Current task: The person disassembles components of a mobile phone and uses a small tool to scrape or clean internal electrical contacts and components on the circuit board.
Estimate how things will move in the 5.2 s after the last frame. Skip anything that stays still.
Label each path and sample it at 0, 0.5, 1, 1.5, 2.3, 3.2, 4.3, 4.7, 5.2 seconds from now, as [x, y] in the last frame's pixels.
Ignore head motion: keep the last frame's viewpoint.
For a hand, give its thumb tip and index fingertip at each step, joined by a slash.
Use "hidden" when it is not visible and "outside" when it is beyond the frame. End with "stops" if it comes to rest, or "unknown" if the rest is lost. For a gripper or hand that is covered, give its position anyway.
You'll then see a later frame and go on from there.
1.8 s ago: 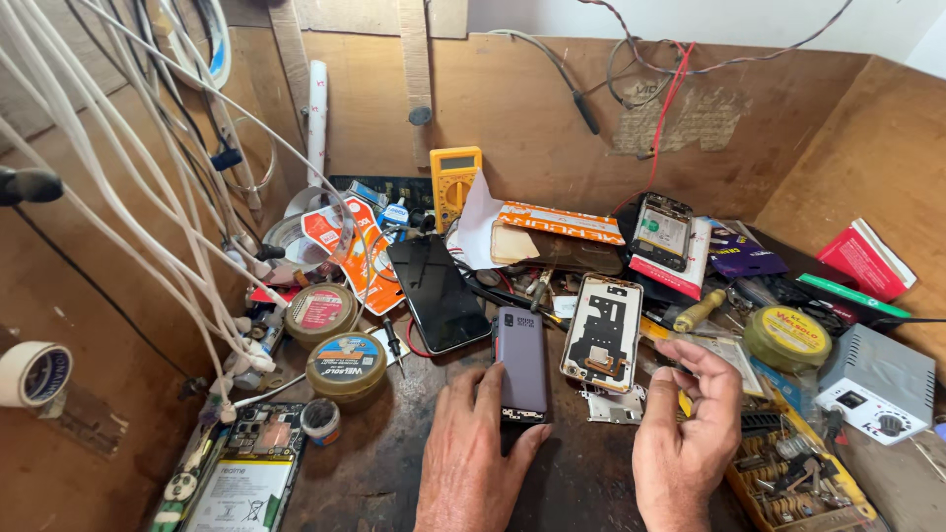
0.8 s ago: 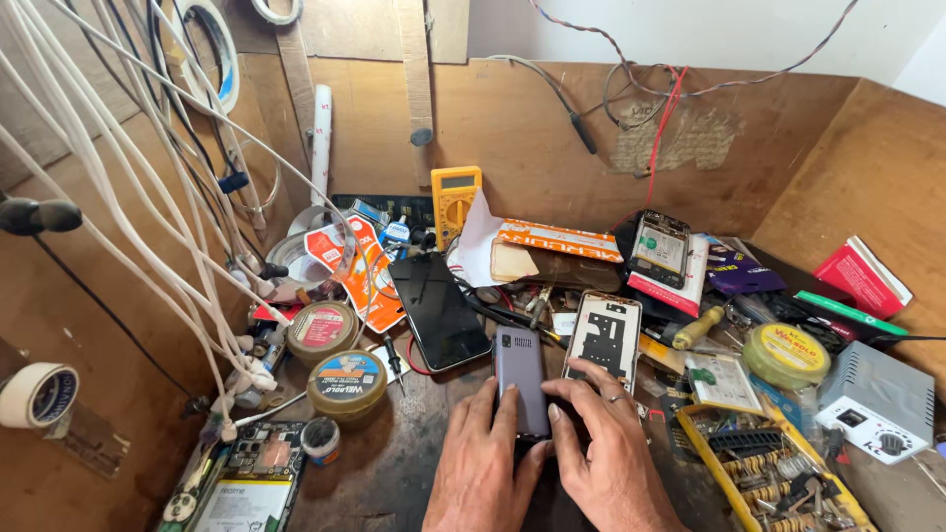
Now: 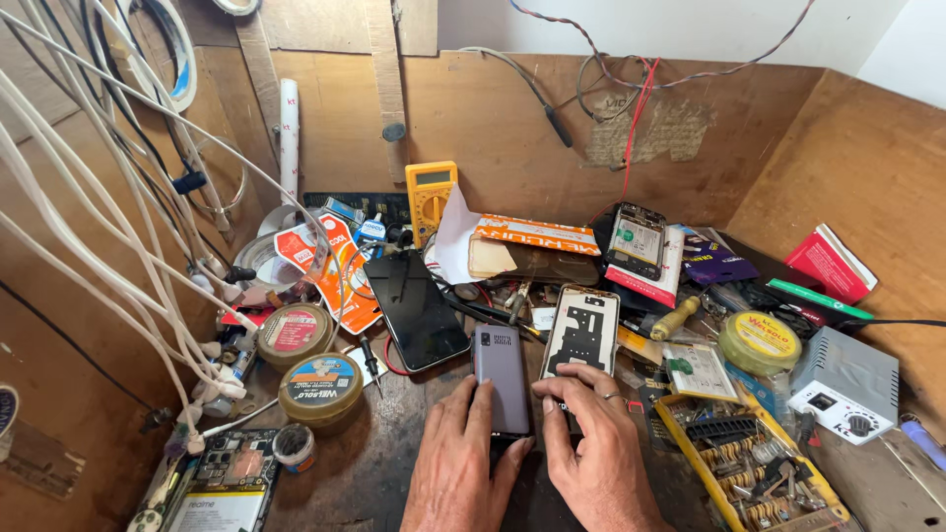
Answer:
black keypad phone body: [504, 405] [504, 403] [499, 402] [487, 376] [499, 379] [506, 389] [505, 355] [497, 337] [493, 353]
purple phone back cover: [501, 378] [501, 378] [494, 380] [484, 371] [497, 368] [515, 383] [504, 344] [496, 327] [525, 333]
left hand: [519, 448]/[483, 378] [519, 446]/[483, 382] [518, 437]/[479, 385] [521, 393]/[466, 375] [530, 405]/[472, 386] [520, 390]/[500, 392] [487, 345]/[509, 340] [478, 333]/[494, 312] [470, 337]/[493, 323]
right hand: [552, 407]/[542, 383] [541, 407]/[537, 384] [537, 403]/[535, 382] [538, 408]/[537, 388] [547, 402]/[537, 379] [562, 395]/[556, 382] [497, 384]/[521, 337] [491, 365]/[518, 320] [515, 370]/[548, 331]

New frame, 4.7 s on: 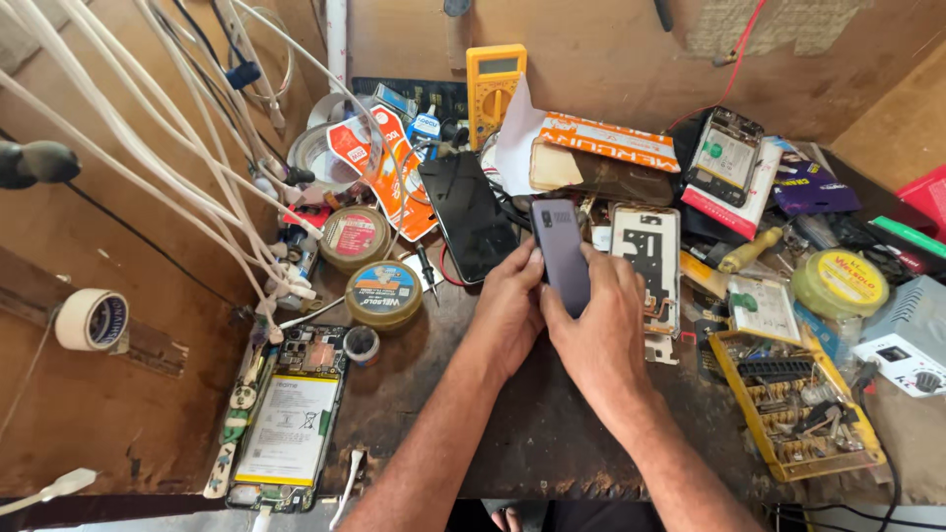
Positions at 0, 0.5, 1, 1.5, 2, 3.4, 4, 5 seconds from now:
black keypad phone body: [559, 263] [554, 279] [558, 284] [555, 291] [555, 291] [492, 278] stops
purple phone back cover: [562, 256] [597, 269] [644, 266] [660, 262] [660, 262] [637, 274] [639, 267] [574, 329]
red phone battery: hidden [553, 282] [559, 289] [556, 293] [558, 299] [563, 329] [563, 329] hidden
left hand: [539, 256]/[557, 234] [532, 261]/[556, 247] [536, 269]/[558, 249] [529, 272]/[547, 244] [527, 275]/[545, 246] [456, 270]/[476, 239] [454, 273]/[476, 246] [450, 272]/[476, 248]
right hand: [551, 293]/[586, 249] [578, 303]/[617, 265] [629, 292]/[673, 254] [560, 249]/[561, 240] [559, 239]/[580, 244] [626, 259]/[650, 245] [636, 269]/[648, 265] [562, 325]/[597, 298]

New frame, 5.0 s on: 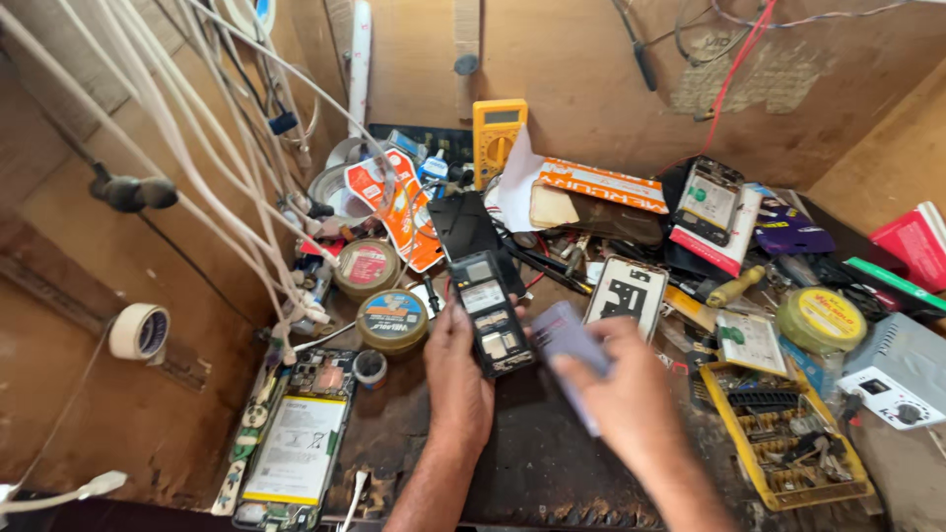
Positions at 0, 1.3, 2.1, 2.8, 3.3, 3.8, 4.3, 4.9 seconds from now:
black keypad phone body: [491, 313] [547, 347] [550, 353] stops
purple phone back cover: [572, 362] [691, 333] stops
small yellow-green screwdriver: hidden hidden hidden hidden hidden hidden [421, 412] [610, 343]
left hand: [456, 306]/[480, 284] [571, 368]/[507, 315] [430, 397]/[396, 339] [296, 464]/[251, 403] [297, 441]/[277, 391] [270, 398]/[262, 389] [416, 471]/[391, 450] [544, 386]/[516, 357]
right hand: [561, 359]/[594, 334] [631, 318]/[647, 310] [427, 358]/[428, 338] [308, 426]/[296, 410] [324, 444]/[320, 437] [362, 455]/[356, 443] [454, 425]/[440, 409] [622, 321]/[611, 322]

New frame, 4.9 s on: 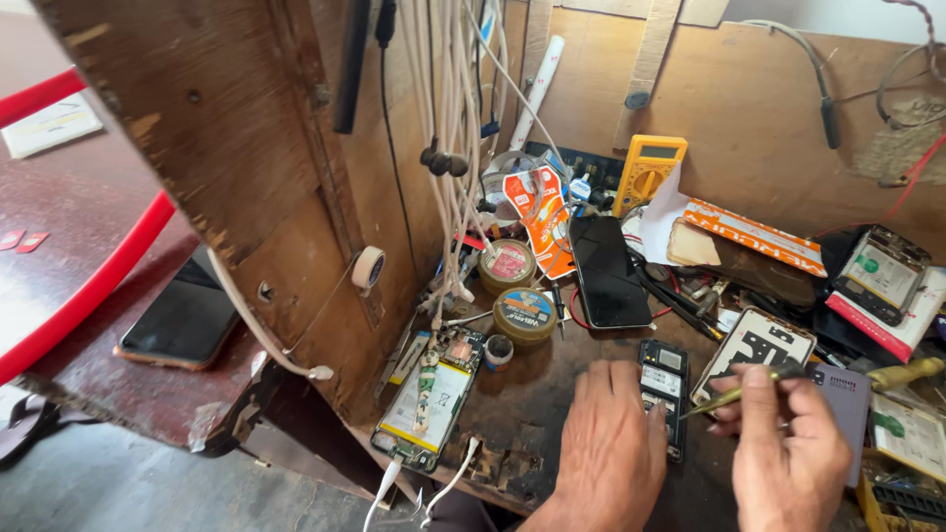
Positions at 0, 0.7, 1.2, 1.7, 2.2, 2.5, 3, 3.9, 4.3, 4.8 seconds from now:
small yellow-green screwdriver: [735, 395] [728, 391] [609, 389] [606, 397] [480, 393] [473, 392] [486, 395] [512, 399] [505, 400] [503, 398]
narrow green and white circuit board strip: [426, 383] [426, 383] [433, 361] [433, 353] [419, 379] [417, 381] [417, 376] [423, 355] stops
left hand: [660, 413]/[637, 377] [551, 436]/[533, 399] [488, 426]/[453, 354] [474, 424]/[445, 358] [444, 436]/[402, 368] [444, 435]/[398, 368] [444, 429]/[396, 366] [465, 409]/[442, 346] [453, 411]/[437, 352] [452, 410]/[440, 345]
right hand: [756, 375]/[739, 374] [734, 384]/[722, 377] [587, 374]/[587, 366] [582, 382]/[580, 374] [477, 406]/[486, 376] [472, 403]/[464, 347] [483, 409]/[470, 349] [501, 397]/[498, 368] stops

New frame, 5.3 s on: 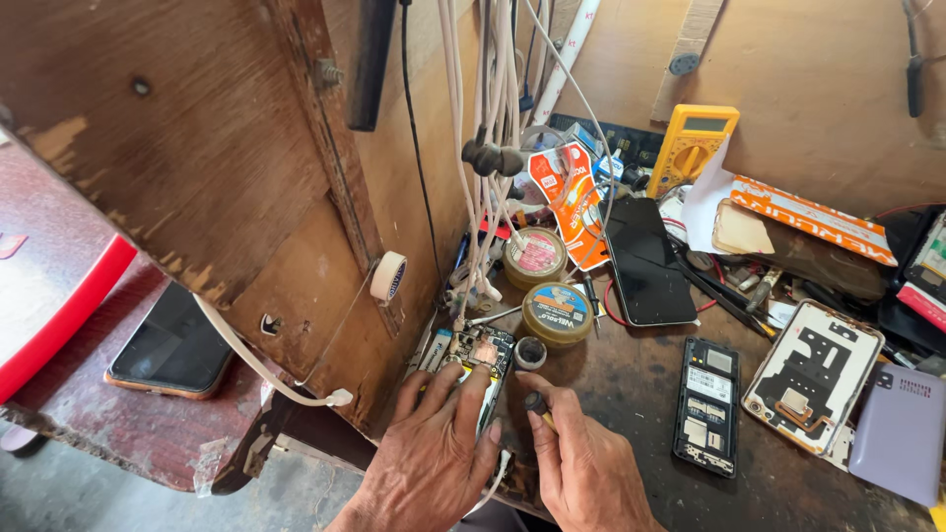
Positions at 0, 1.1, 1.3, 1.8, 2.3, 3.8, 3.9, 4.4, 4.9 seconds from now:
narrow green and white circuit board strip: [461, 362] [434, 352] [435, 349] [410, 383] [408, 379] [425, 349] [425, 349] [425, 352] [427, 362]
left hand: [496, 431]/[480, 358] [478, 417]/[455, 356] [481, 417]/[459, 352] [497, 401]/[477, 339] [501, 407]/[496, 345] [480, 425]/[434, 349] [481, 422]/[436, 347] [493, 425]/[452, 348] [497, 434]/[475, 351]

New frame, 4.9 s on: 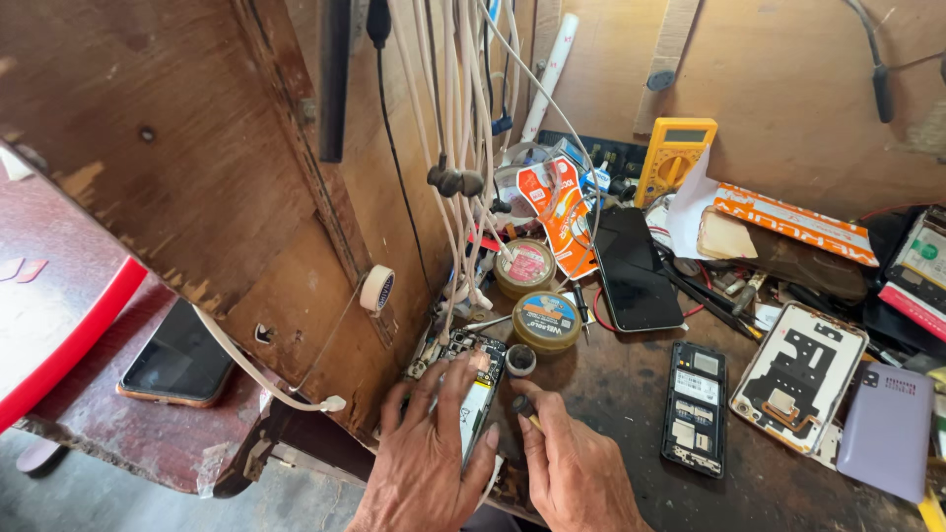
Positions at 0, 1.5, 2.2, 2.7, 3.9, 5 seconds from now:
black keypad phone body: [693, 408] [711, 396] [691, 396] [683, 412] stops
small yellow-green screwdriver: [534, 420] [827, 433] [915, 481] [861, 430] [771, 403] [759, 387]
left hand: [489, 437]/[465, 357] [733, 432]/[689, 362] [719, 420]/[689, 359] [692, 406]/[686, 359] stops
right hand: [527, 419]/[527, 381] [775, 442]/[835, 424] [942, 454]/[908, 449] [864, 428]/[911, 408] [747, 401]/[817, 372] [769, 391]/[803, 344]

